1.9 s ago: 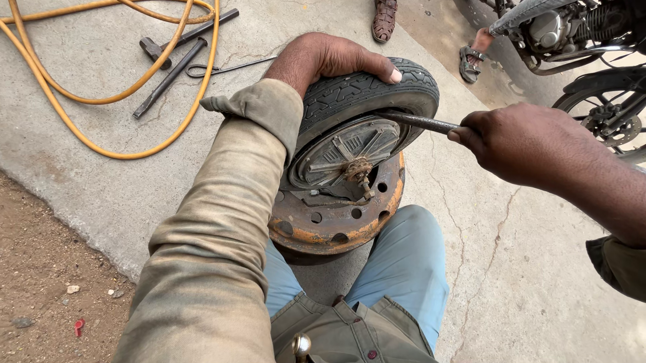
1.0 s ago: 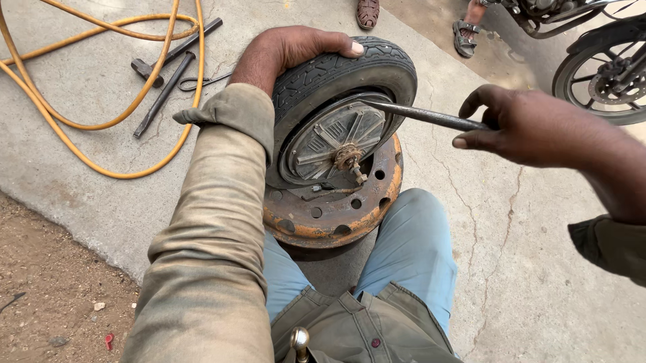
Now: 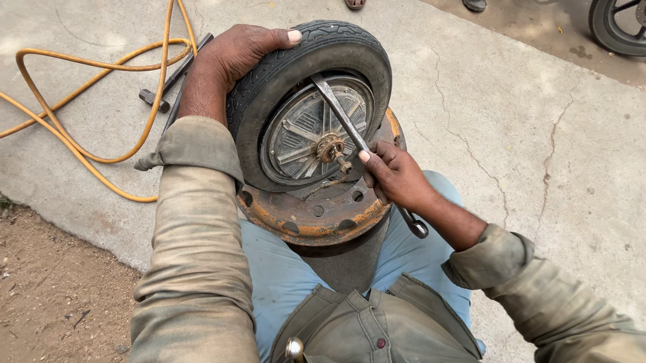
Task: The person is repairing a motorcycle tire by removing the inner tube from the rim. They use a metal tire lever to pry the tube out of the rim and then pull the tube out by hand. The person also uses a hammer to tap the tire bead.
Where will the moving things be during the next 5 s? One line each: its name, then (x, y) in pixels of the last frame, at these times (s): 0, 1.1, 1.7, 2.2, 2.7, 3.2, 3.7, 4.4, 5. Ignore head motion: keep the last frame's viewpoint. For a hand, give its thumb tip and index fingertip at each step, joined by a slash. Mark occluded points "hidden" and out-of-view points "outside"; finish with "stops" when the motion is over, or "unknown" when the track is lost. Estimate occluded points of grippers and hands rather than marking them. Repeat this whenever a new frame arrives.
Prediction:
metal tire lever: (363, 150) (386, 132) (411, 122) (422, 118) (413, 109) (406, 100) (413, 69) (438, 62) (391, 136)
left hand: (295, 38)/(286, 42) (293, 116)/(251, 40) (291, 117)/(258, 47) (293, 117)/(261, 49) (293, 111)/(264, 49) (285, 110)/(263, 49) (288, 110)/(265, 53) (297, 110)/(266, 48) (298, 112)/(261, 52)
right hand: (363, 153)/(358, 156) (416, 170)/(418, 152) (457, 161)/(449, 129) (483, 154)/(474, 131) (473, 137)/(457, 117) (455, 124)/(440, 107) (465, 54)/(452, 49) (451, 18)/(415, 52) (409, 138)/(389, 134)

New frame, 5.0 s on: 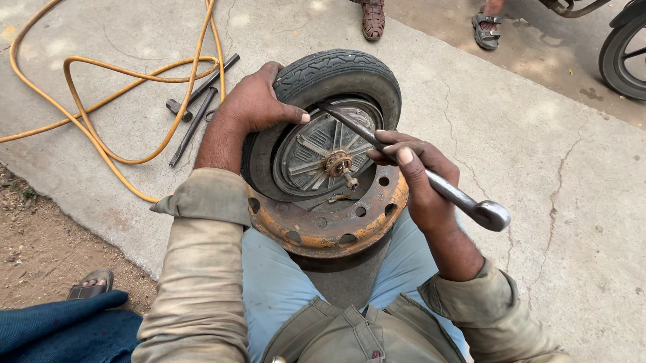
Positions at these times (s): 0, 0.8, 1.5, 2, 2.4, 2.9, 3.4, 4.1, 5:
metal tire lever: (388, 150) (343, 179) (405, 176) (399, 175) (358, 210) (350, 198) (367, 174) (369, 162) (392, 176)
black tire on a metal hub wheel: (323, 129) (317, 125) (325, 123) (321, 121) (319, 117) (319, 114) (319, 114) (319, 115) (327, 123)
left hand: (306, 125)/(278, 69) (297, 105)/(267, 56) (301, 87)/(271, 58) (310, 95)/(277, 64) (310, 94)/(276, 62) (310, 93)/(275, 59) (310, 95)/(274, 63) (311, 99)/(277, 67) (322, 99)/(290, 66)
right hand: (404, 152)/(387, 148) (332, 212)/(332, 183) (414, 185)/(387, 167) (417, 135)/(408, 147) (364, 153)/(350, 174) (347, 142)/(328, 160) (365, 133)/(363, 142) (362, 126)/(363, 130) (416, 128)/(397, 143)

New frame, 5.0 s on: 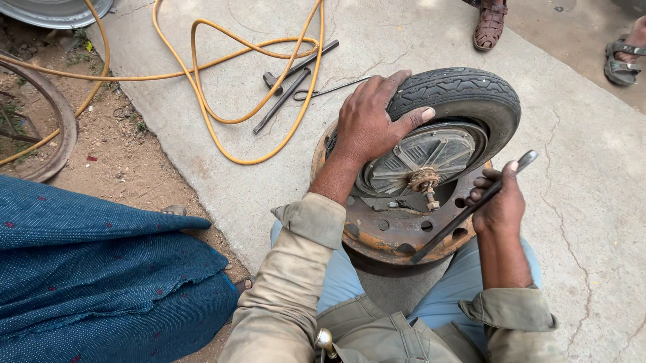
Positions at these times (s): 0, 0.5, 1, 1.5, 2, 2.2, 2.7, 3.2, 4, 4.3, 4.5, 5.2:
metal tire lever: (474, 207) (575, 228) hidden hidden hidden hidden hidden hidden hidden hidden hidden hidden
left hand: (431, 117)/(405, 74) (423, 118)/(395, 77) (415, 112)/(386, 72) (415, 115)/(387, 72) (416, 114)/(389, 73) (412, 113)/(386, 70) (415, 116)/(388, 74) (416, 117)/(389, 76) (424, 116)/(397, 74) (418, 121)/(393, 76) stops
right hand: (519, 164)/(489, 173) (571, 199)/(567, 206) (511, 253)/(510, 265) (446, 166)/(428, 176) (436, 157)/(407, 167) (433, 163)/(397, 173) (433, 167)/(392, 173) (432, 169)/(396, 175) (446, 175)/(445, 180) (444, 171)/(443, 179) (444, 170)/(444, 177) (449, 170)/(452, 180)

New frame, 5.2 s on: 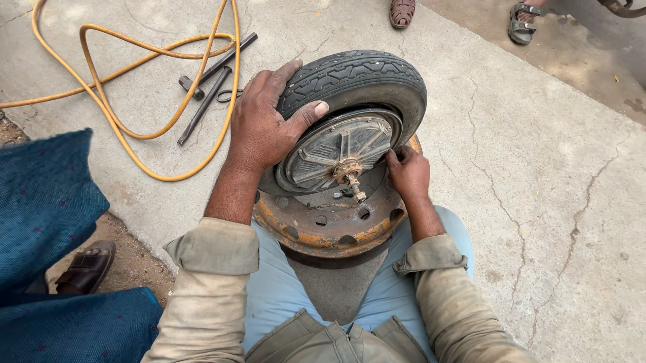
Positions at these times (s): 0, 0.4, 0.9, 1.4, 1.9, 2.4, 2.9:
left hand: (328, 111)/(296, 65) (325, 118)/(291, 65) (324, 118)/(287, 67) stops
right hand: (388, 151)/(394, 161) (368, 175)/(356, 181) (296, 214)/(301, 219) (313, 195)/(302, 199) (311, 191)/(303, 194) (307, 189)/(299, 192) (300, 191)/(290, 199)

